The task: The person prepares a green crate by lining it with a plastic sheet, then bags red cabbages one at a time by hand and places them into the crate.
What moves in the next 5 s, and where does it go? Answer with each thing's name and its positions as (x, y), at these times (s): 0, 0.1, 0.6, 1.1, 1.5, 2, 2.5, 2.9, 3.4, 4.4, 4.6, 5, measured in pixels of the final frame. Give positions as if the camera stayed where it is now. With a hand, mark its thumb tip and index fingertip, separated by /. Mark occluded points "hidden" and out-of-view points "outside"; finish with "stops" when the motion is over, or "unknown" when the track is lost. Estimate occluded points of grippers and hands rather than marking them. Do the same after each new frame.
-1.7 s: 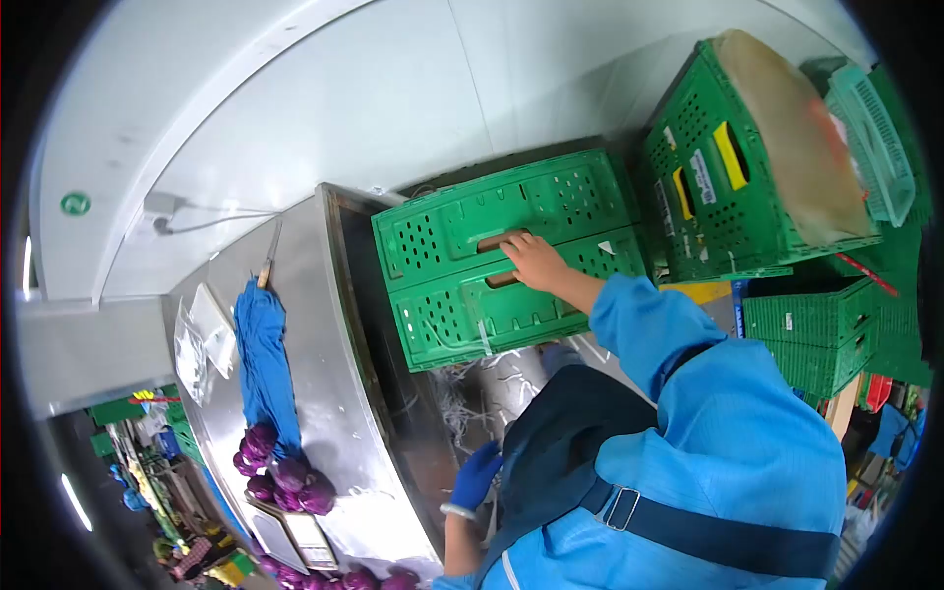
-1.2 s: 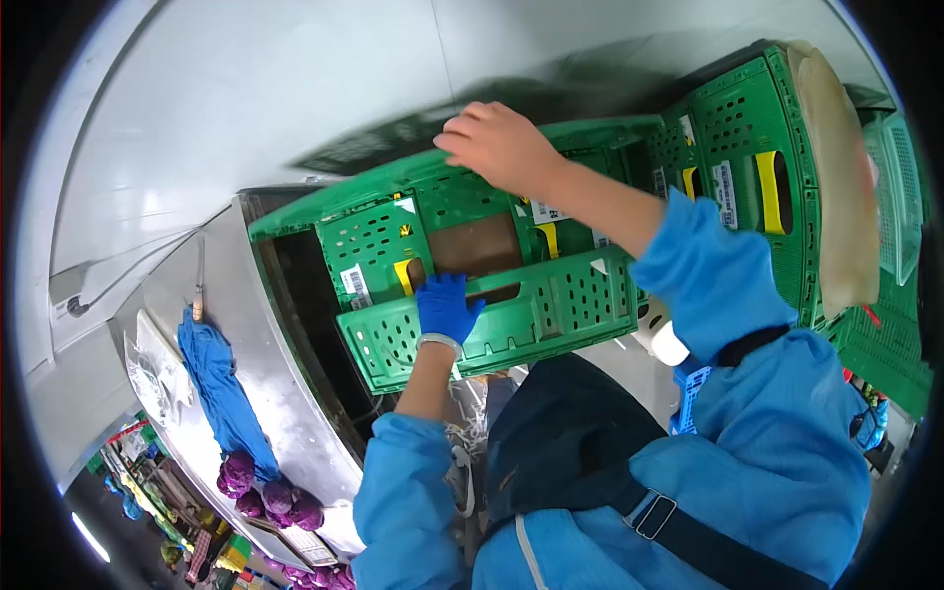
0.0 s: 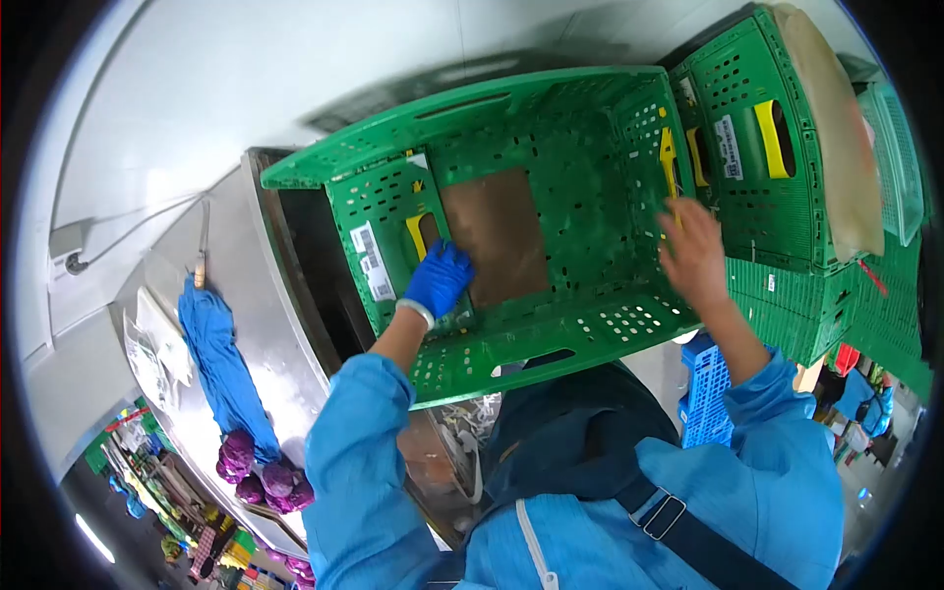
green folding crate: (501, 236) (501, 236) (505, 237) (479, 252) (465, 270) (467, 233) (462, 225) (448, 225) (440, 229) (472, 198) (487, 208) (489, 199)
white paper label: hidden hidden (384, 390) (384, 390) (384, 390) (384, 390) (384, 390) (398, 400) (391, 411) (368, 392) (281, 360) (403, 498)
left hand: (459, 280)/(466, 268) (470, 276)/(471, 265) (334, 302)/(335, 295) (365, 371)/(353, 367) (367, 422)/(343, 417) (453, 372)/(446, 385) (436, 388)/(428, 396) (454, 389)/(444, 400) (451, 396)/(446, 410) (445, 406)/(442, 411) (454, 403)/(454, 410) (470, 404)/(466, 382)
right hand: (669, 242)/(668, 223) (680, 244)/(672, 222) (681, 242)/(678, 232) (676, 232)/(683, 205) (628, 244)/(634, 207) (340, 375)/(354, 360) (351, 357)/(358, 351) (373, 412)/(368, 414) (378, 412)/(375, 412) (338, 399)/(350, 389) (266, 362)/(276, 357) (401, 478)/(402, 469)

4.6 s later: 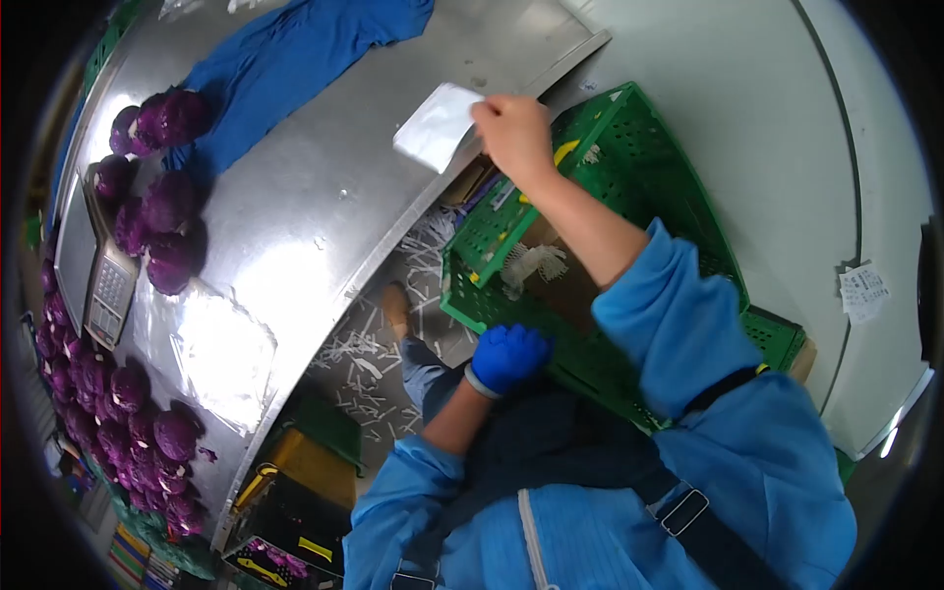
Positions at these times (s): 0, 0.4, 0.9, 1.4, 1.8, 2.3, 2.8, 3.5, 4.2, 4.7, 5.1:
green folding crate: (612, 251) (605, 243) (612, 238) (585, 232) (606, 256) stops
white paper label: (438, 127) (360, 385) (342, 412) stops
left hand: (542, 342)/(537, 347) (534, 353)/(538, 334) (565, 321)/(549, 327) (570, 331)/(567, 325) (435, 414)/(430, 401) (381, 402)/(383, 399) (348, 385)/(344, 382) (329, 411)/(323, 405) (333, 406)/(331, 403) (343, 403)/(338, 397) (343, 384)/(340, 378)
right hand: (473, 113)/(478, 126) (412, 363)/(424, 355) (485, 183)/(504, 193) (479, 186)/(497, 189) (397, 421)/(388, 407) (268, 413)/(254, 398) (187, 379)/(176, 373) (146, 347)/(142, 342) (135, 318)/(135, 313) (154, 347)/(154, 342) (289, 439)/(288, 437)

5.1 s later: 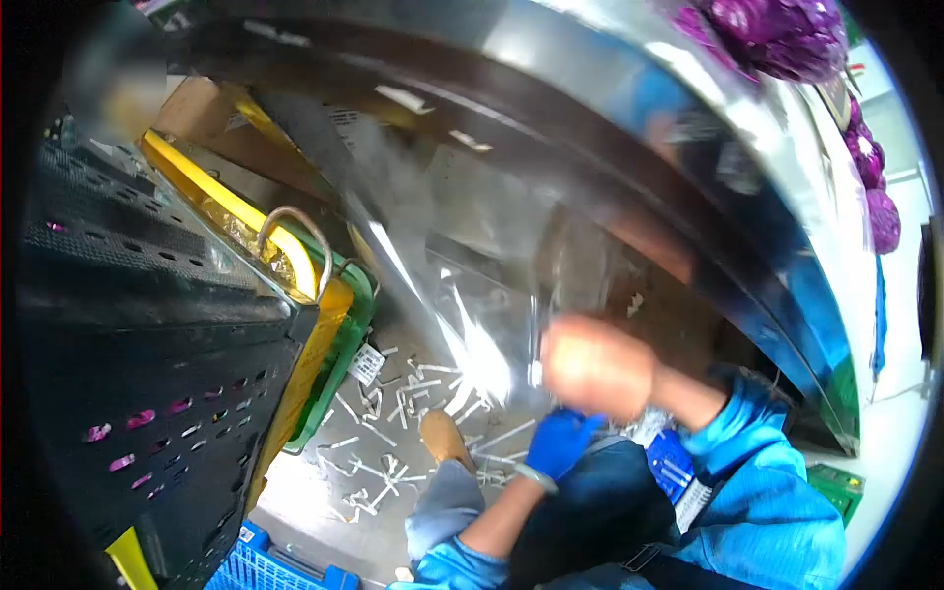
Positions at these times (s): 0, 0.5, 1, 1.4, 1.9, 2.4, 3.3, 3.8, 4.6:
clear plastic sheet: (457, 288) (649, 514) (810, 567) (837, 550) (774, 556) (778, 521) (751, 529) (757, 525) (774, 517)
clear plastic sheet: (457, 288) (704, 536) hidden hidden (856, 473) (874, 464) (867, 469) (851, 482) (863, 494)
left hand: (593, 430)/(591, 418) outside/(571, 490) unknown
right hand: (572, 390)/(566, 380) (826, 449)/(808, 455) unknown

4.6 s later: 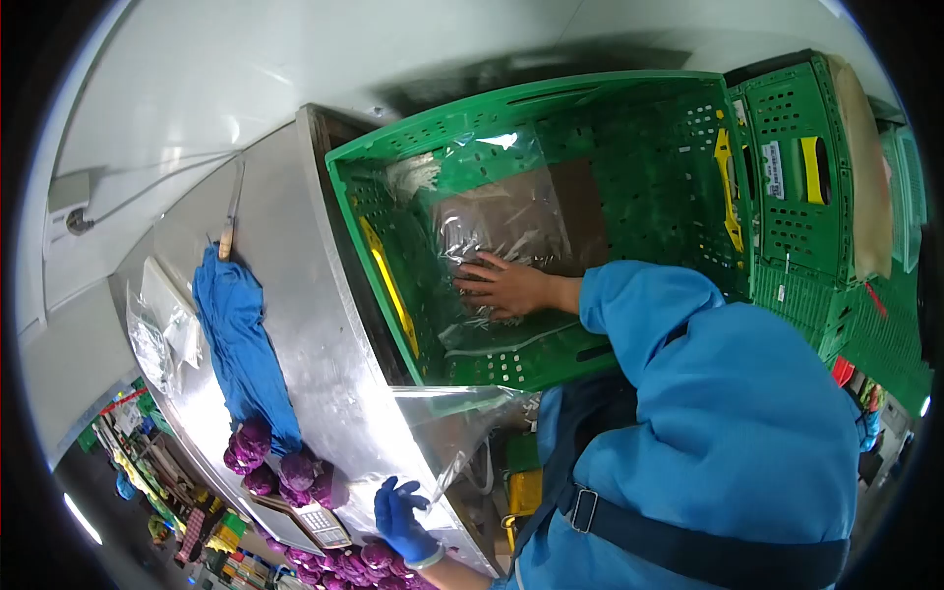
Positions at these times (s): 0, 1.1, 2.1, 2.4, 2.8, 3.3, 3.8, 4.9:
green folding crate: (543, 229) (543, 229) (543, 229) (558, 220) (521, 249) (338, 296) (304, 318) (264, 296)
clear plastic sheet: (494, 243) (458, 238) (458, 238) (458, 238) (458, 238) (458, 238) (458, 238) hidden
clear plastic sheet: (435, 442) (622, 248) (609, 216) (614, 215) (614, 215) (614, 215) (614, 215) hidden
clear plastic bag: hidden hidden hidden hidden hidden hidden (393, 520) (376, 536)
left hand: (397, 497)/(393, 481) (548, 165)/(547, 154) (586, 177)/(578, 134) (424, 319)/(371, 312) (366, 452)/(330, 431) (200, 445)/(175, 444) (421, 520)/(410, 523) (432, 546)/(418, 542)
right hand: (495, 315)/(466, 298) (676, 164)/(680, 161) (654, 297)/(633, 281) (746, 204)/(757, 175) (766, 242)/(744, 214) (526, 301)/(487, 226) (473, 317)/(476, 240) (432, 563)/(417, 577)

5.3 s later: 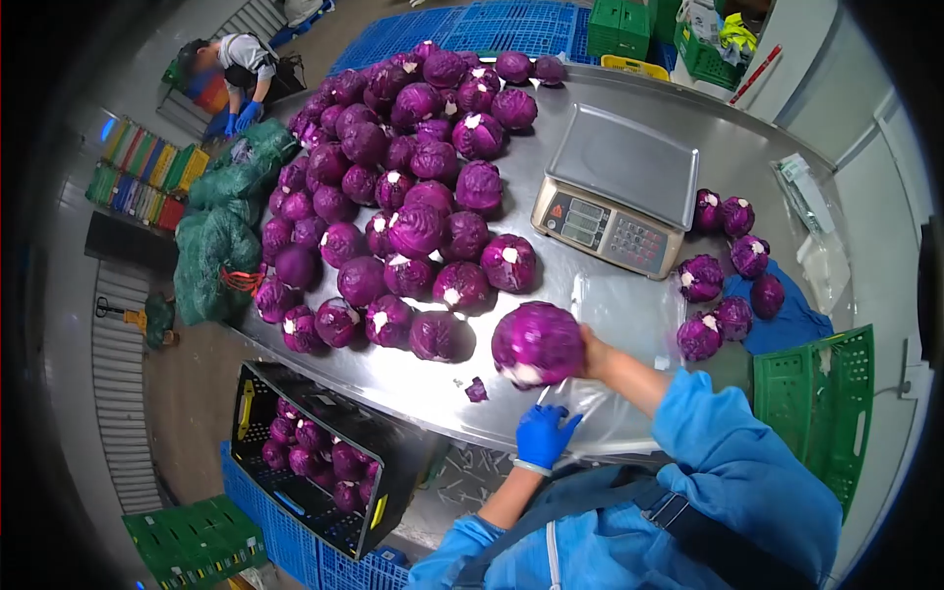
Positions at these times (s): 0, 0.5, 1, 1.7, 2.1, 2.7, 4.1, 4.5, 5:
red cabbage: (537, 345) (575, 430) (492, 412) (543, 467) (543, 467) (538, 445) (791, 380) (832, 368) (827, 363)
clear plastic bag: (597, 369) (544, 392) (513, 426) (540, 470) (535, 461) (537, 437) (781, 365) (830, 371) (826, 367)
clear plastic bag: hidden hidden hidden hidden hidden hidden hidden (696, 398) (669, 387)
left hand: (570, 420)/(564, 410) (551, 458)/(563, 414) (491, 458)/(511, 438) (515, 521)/(510, 494) (500, 522)/(488, 490) (493, 475)/(504, 463) (776, 426)/(774, 383) (680, 391)/(677, 378) (673, 388)/(675, 378)
right hand: (578, 324)/(534, 335) (570, 426)/(585, 397) (557, 417)/(576, 422) (549, 546)/(546, 532) (666, 510)/(665, 505) (593, 445)/(583, 453) (818, 400)/(801, 370) (846, 378)/(834, 366) (790, 408)/(792, 400)

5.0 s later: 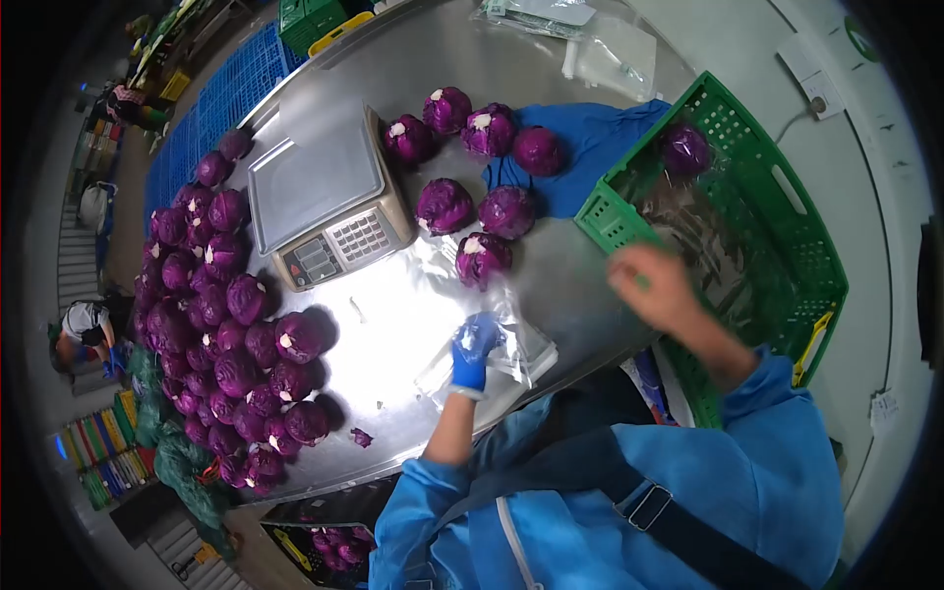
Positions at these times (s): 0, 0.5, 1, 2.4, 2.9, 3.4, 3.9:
red cabbage: (236, 372) (236, 372) (236, 372) (390, 439) (356, 454) (419, 454) (419, 454)
clear plastic bag: (487, 332) (406, 396) (348, 485) (363, 448) (374, 487) (448, 474) (451, 493)
left hand: (490, 330)/(489, 318) (398, 437)/(395, 427) (324, 500)/(322, 496) (402, 477)/(390, 449) (360, 513)/(334, 508) (454, 519)/(430, 502) (459, 529)/(433, 508)
right hand: (619, 279)/(620, 264) (411, 390)/(414, 391) (368, 462)/(369, 448) (400, 458)/(412, 417) (422, 475)/(440, 469) (489, 511)/(472, 497) (507, 532)/(505, 523)

